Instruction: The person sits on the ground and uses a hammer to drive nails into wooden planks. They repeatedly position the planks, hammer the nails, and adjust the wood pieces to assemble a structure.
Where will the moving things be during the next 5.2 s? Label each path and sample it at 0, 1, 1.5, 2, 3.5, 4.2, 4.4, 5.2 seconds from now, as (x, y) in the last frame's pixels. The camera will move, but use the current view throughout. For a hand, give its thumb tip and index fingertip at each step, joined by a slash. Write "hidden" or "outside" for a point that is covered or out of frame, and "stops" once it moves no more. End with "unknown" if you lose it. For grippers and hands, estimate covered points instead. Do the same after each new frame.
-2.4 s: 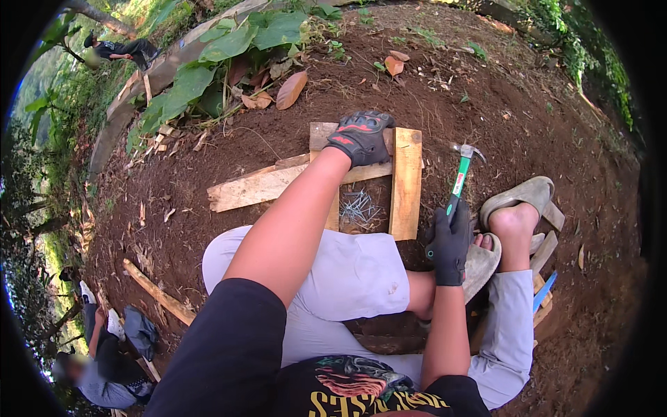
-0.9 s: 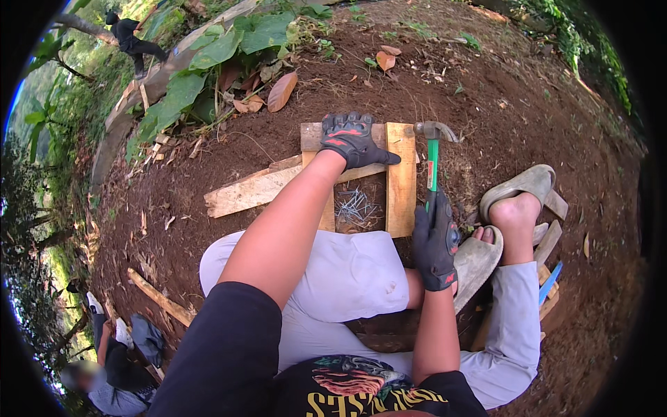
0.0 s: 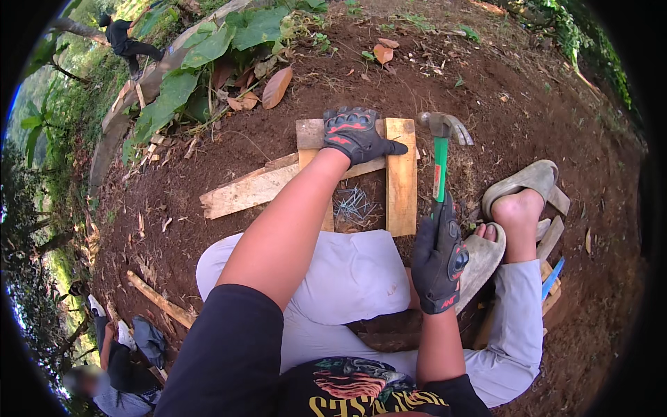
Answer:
green-handled claw hammer: (440, 167) (440, 171) (411, 172) (451, 172) (447, 168) (412, 147) (423, 148) (410, 155)
left hand: (403, 151)/(371, 119) (402, 153)/(371, 123) (405, 153)/(372, 125) (403, 154)/(371, 124) (395, 156)/(362, 113) (394, 152)/(361, 107) (394, 151)/(361, 104) (387, 144)/(369, 105)
right hand: (426, 221)/(440, 195) (418, 222)/(435, 198) (408, 221)/(422, 197) (418, 221)/(438, 198) (429, 213)/(439, 197) (412, 198)/(426, 172) (413, 200)/(429, 175) (408, 205)/(420, 181)

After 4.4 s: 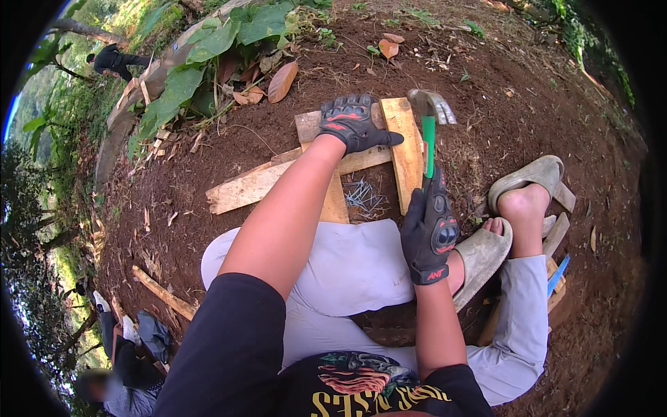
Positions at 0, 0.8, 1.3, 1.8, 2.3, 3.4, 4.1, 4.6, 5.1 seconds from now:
green-handled claw hammer: (428, 141) (415, 149) (419, 149) (417, 149) (418, 147) (417, 144) (453, 137) (409, 143) (409, 141)
left hand: (399, 144)/(366, 99) (393, 137)/(373, 100) (412, 97)/(385, 103) (407, 104)/(384, 100) (402, 98)/(388, 97) (397, 95)/(388, 99) (392, 94)/(386, 99) (392, 98)/(386, 101) (392, 100)/(387, 99)

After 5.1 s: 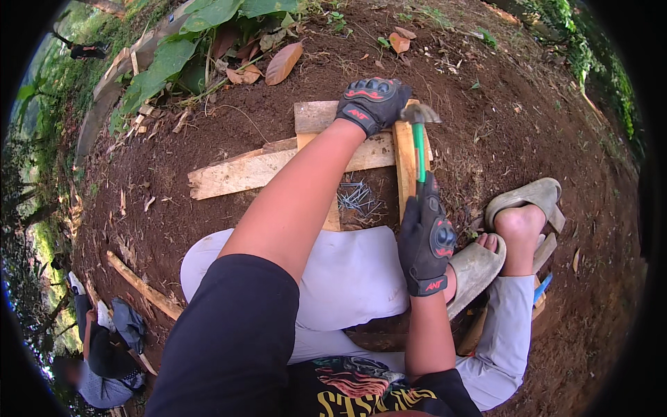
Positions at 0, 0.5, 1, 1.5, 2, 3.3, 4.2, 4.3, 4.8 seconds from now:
green-handled claw hammer: (419, 147) (438, 153) (469, 149) (448, 143) (421, 147) (459, 206) (445, 185) (446, 201) (490, 257)
U-shaped wooden plank frame: (402, 150) (403, 146) (408, 144) (407, 144) (406, 142) (408, 176) (394, 165) stops
left hand: (401, 99)/(395, 97) (365, 130)/(357, 87) (365, 136)/(345, 101) (365, 133)/(344, 98) (366, 134)/(345, 99) (378, 161)/(367, 119) (374, 159)/(367, 124) (366, 156)/(360, 122) (364, 153)/(357, 117)
right hand: (422, 203)/(441, 178) (425, 204)/(441, 182) (431, 205)/(447, 182) (432, 203)/(448, 179) (430, 197)/(448, 173) (429, 252)/(454, 226) (426, 242)/(456, 217) (425, 242)/(455, 216) (464, 287)/(472, 276)

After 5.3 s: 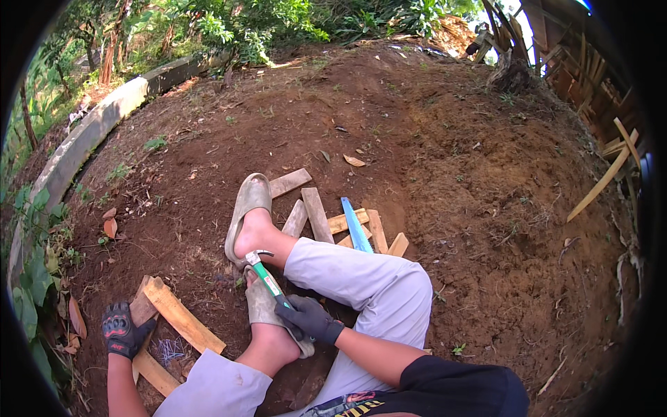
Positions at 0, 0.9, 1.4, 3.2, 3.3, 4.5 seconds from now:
green-handled claw hammer: (268, 280) (271, 276) (272, 275) (276, 265) (275, 268) (277, 272)
right hand: (277, 311)/(286, 316) (277, 307)/(285, 315) (277, 305)/(281, 313) (282, 295)/(287, 301) (281, 295)/(286, 302) (281, 302)/(286, 306)

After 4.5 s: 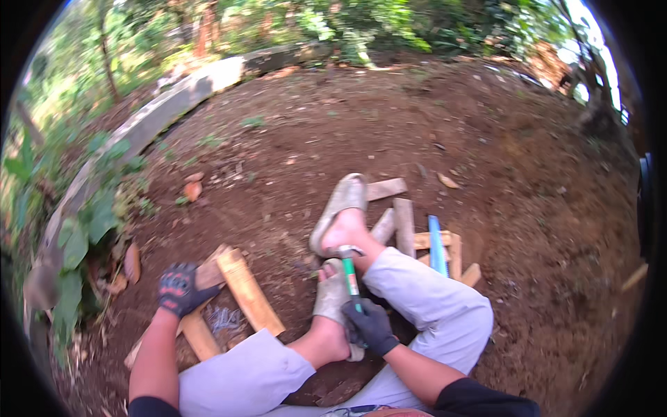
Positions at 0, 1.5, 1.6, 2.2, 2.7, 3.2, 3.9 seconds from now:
green-handled claw hammer: (351, 278) (348, 278) (352, 276) (347, 274) (347, 279) (466, 192) (428, 201)
U-shaped wooden plank frame: (239, 280) (237, 289) (241, 287) (240, 286) (239, 285) (221, 282) (221, 282)
left hand: (218, 292)/(197, 274) (214, 293)/(192, 274) (218, 291)/(195, 272) (216, 290)/(195, 269) (216, 289)/(194, 266) (402, 260)/(391, 246) (363, 238)/(361, 231)
right hand: (346, 308)/(349, 313) (346, 305)/(344, 305) (348, 303)/(345, 299) (346, 302)/(344, 293) (353, 301)/(352, 304) (459, 219)/(457, 222) (430, 250)/(425, 255)

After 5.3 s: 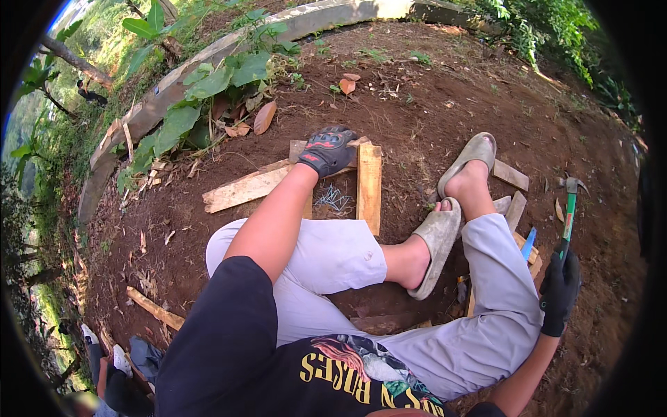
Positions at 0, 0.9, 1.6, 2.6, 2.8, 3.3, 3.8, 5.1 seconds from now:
green-handled claw hammer: (569, 217) (411, 192) (409, 187) (398, 174) (385, 146) (367, 152) (380, 133) (402, 149)
U-shaped wooden plank frame: (365, 175) (363, 177) (366, 188) (350, 167) stops
left hand: (351, 150)/(352, 136) (349, 164)/(354, 143) (379, 173)/(351, 147) (342, 140)/(330, 139) (337, 139)/(328, 139) (335, 138)/(324, 141) stops
right hand: (557, 254)/(555, 251) (401, 224)/(404, 222) (400, 221)/(404, 216) (396, 213)/(400, 203) (381, 187)/(389, 168) (374, 186)/(380, 168) (376, 178)/(387, 154) (387, 191)/(395, 168)

